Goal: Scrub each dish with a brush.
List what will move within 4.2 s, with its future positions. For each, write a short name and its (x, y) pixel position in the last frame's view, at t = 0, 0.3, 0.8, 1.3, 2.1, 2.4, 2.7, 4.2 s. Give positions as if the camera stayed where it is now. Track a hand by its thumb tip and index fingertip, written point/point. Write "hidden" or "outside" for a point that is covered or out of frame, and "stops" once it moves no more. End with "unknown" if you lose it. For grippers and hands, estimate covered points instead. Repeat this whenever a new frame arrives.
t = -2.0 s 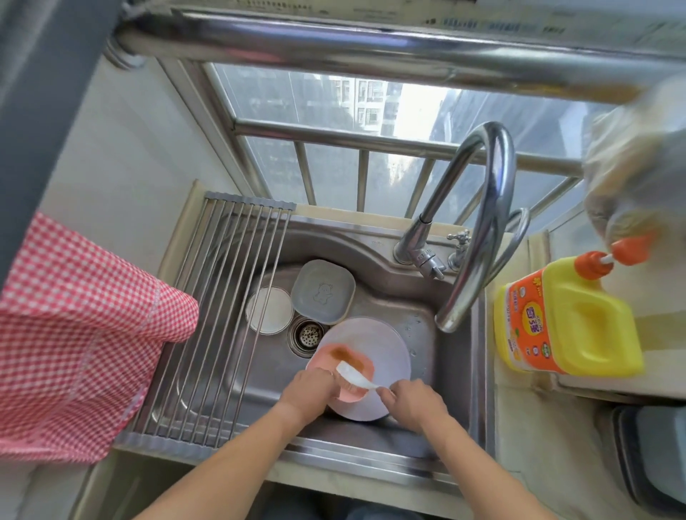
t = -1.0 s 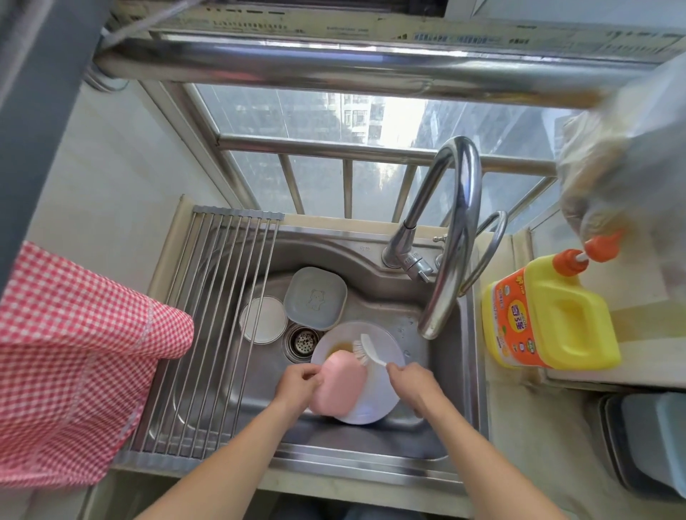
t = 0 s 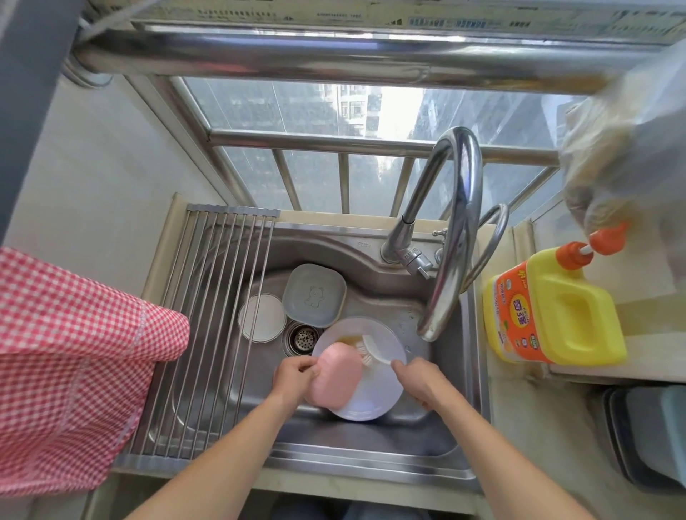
pink square dish: (334, 375) (338, 381) (332, 379) (333, 375) (330, 368) (330, 365) (325, 354) (344, 374)
white dish brush: (376, 353) (364, 350) (345, 364) (367, 363) (341, 356) (339, 360) (337, 363) (357, 352)
left hand: (315, 371)/(319, 362) (321, 370)/(326, 363) (328, 367)/(331, 360) (316, 373)/(322, 365) (309, 377)/(315, 366) (308, 375)/(317, 362) (308, 368)/(312, 360) (328, 347)/(322, 362)
right hand: (397, 360)/(404, 383) (382, 360)/(395, 387) (373, 374)/(396, 400) (384, 375)/(390, 404) (367, 366)/(379, 394) (365, 369)/(385, 393) (365, 374)/(396, 394) (379, 365)/(398, 393)

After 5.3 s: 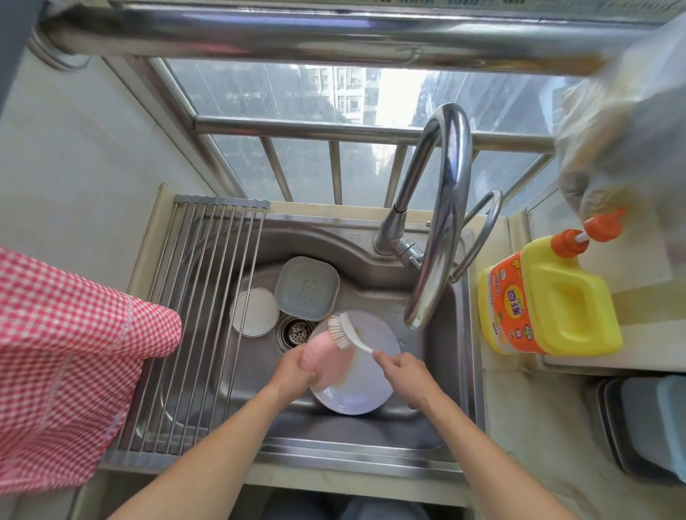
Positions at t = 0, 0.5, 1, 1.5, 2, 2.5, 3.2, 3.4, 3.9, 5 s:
pink square dish: (326, 359) (328, 358) (323, 353) (315, 344) (314, 319) (305, 287) stops
white dish brush: (355, 337) (366, 336) (366, 337) (347, 345) (357, 341) (357, 339) (370, 343) (362, 342) (336, 372) (331, 375)
round white plate: (356, 363) (356, 363) (356, 363) (356, 363) (356, 363) (356, 363) (356, 363) (351, 362) (349, 365) (344, 371)
left hand: (310, 383)/(319, 360) (318, 379)/(325, 354) (321, 367)/(320, 348) (315, 348)/(311, 347) (310, 344)/(314, 328) (329, 297)/(331, 297) (323, 389)/(309, 382) (322, 388)/(311, 387) (313, 377)/(316, 373) (306, 390)/(310, 375)
right hand: (378, 351)/(402, 374) (382, 347)/(399, 373) (382, 349)/(393, 379) (371, 356)/(395, 387) (377, 355)/(385, 377) (372, 346)/(388, 382) (385, 364)/(393, 368) (383, 369)/(385, 375) (363, 380)/(367, 387) (356, 382)/(367, 399)

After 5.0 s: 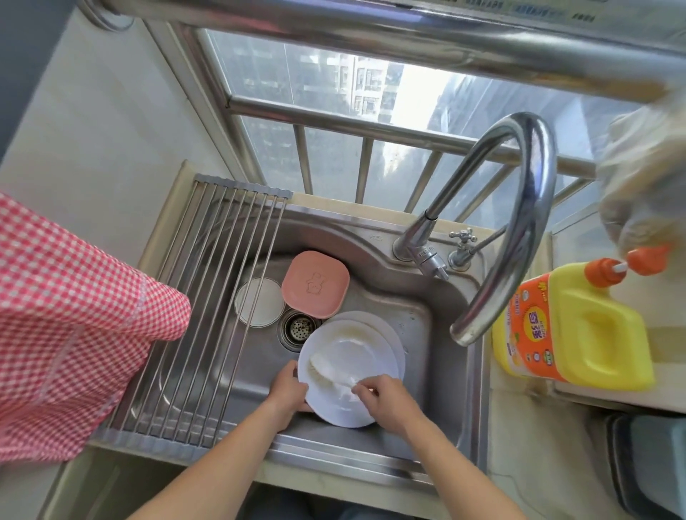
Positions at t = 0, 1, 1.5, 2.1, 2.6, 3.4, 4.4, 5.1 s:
white dish brush: (334, 375) (351, 394) (346, 364) (339, 355) (360, 343) (324, 358) (329, 358) (322, 364)
right hand: (358, 385)/(369, 405) (374, 395)/(387, 409) (364, 378)/(372, 389) (357, 370)/(366, 383) (368, 361)/(376, 376) (346, 376)/(354, 391) (353, 379)/(358, 388) (355, 381)/(355, 390)

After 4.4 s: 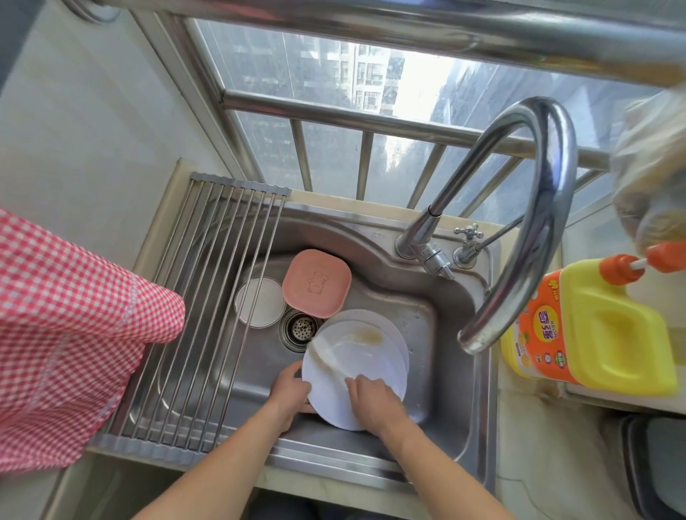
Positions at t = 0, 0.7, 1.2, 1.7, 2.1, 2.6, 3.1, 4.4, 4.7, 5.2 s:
white dish brush: (331, 359) (324, 365) (367, 348) (335, 387) (344, 376) (393, 383) (332, 393) (380, 375) (388, 375) (359, 390)
left hand: (302, 392)/(317, 369) (303, 393)/(316, 369) (304, 392)/(314, 366) (305, 387)/(312, 366) (303, 392)/(311, 367) (303, 391)/(313, 368) (308, 385)/(314, 361) (307, 387)/(313, 360) stops
right hand: (356, 380)/(361, 389) (359, 383)/(359, 391) (381, 368)/(387, 380) (367, 387)/(383, 409) (367, 386)/(375, 413) (407, 408)/(408, 399) (365, 402)/(370, 418) (399, 405)/(403, 417) (408, 407)/(409, 413) (390, 410)/(391, 409)

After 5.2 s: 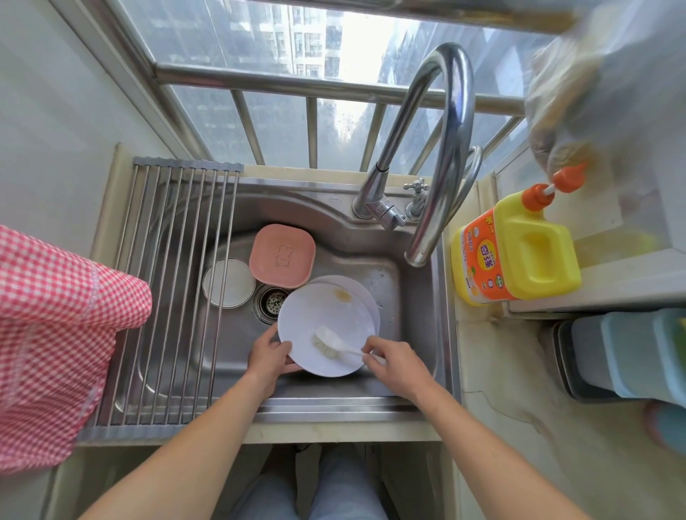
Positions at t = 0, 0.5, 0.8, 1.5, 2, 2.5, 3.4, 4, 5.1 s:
white dish brush: (337, 344) (369, 329) (370, 329) (371, 282) (329, 292) (362, 278) (356, 276) (321, 277) (311, 292)
round white plate: (326, 329) (329, 333) (335, 329) (307, 327) (323, 328) (327, 337) (320, 336) (323, 320) (315, 320)
left hand: (290, 351)/(288, 323) (295, 350)/(282, 319) (311, 369)/(325, 337) (291, 324)/(293, 336) (294, 319)/(299, 314) (298, 327)/(306, 321) (294, 326)/(301, 298) (289, 305)/(289, 283) (275, 315)/(280, 289)
right hand: (367, 356)/(367, 356) (387, 345)/(387, 349) (387, 344)/(387, 352) (392, 312)/(388, 305) (356, 312)/(349, 310) (377, 300)/(373, 303) (379, 299)/(373, 301) (359, 302)/(352, 302) (354, 317)/(347, 319)

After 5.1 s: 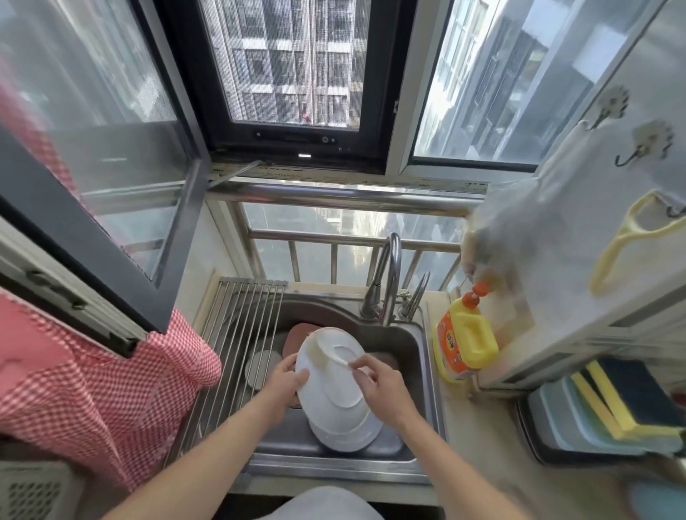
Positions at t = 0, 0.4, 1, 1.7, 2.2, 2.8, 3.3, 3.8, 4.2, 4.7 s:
white dish brush: (331, 354) (342, 342) (338, 363) (363, 360) (324, 348) (323, 355) (331, 362) (348, 346) (345, 361) (354, 341)
round white plate: (332, 381) (334, 380) (325, 350) (314, 349) (336, 374) (336, 363) (325, 356) (333, 371) (320, 358) (326, 362)
left hand: (307, 375)/(310, 358) (309, 369)/(314, 352) (294, 359)/(294, 349) (287, 357)/(285, 345) (302, 371)/(308, 364) (300, 370)/(303, 360) (289, 360)/(292, 351) (293, 370)/(298, 361) (280, 364)/(281, 353) (289, 369)/(291, 359)
right hand: (358, 371)/(354, 373) (363, 359)/(359, 361) (369, 380)/(362, 376) (386, 377)/(383, 373) (351, 362)/(346, 358) (353, 367)/(348, 362) (358, 376)/(352, 370) (372, 363)/(367, 358) (373, 375)/(368, 369) (370, 358)/(369, 357)

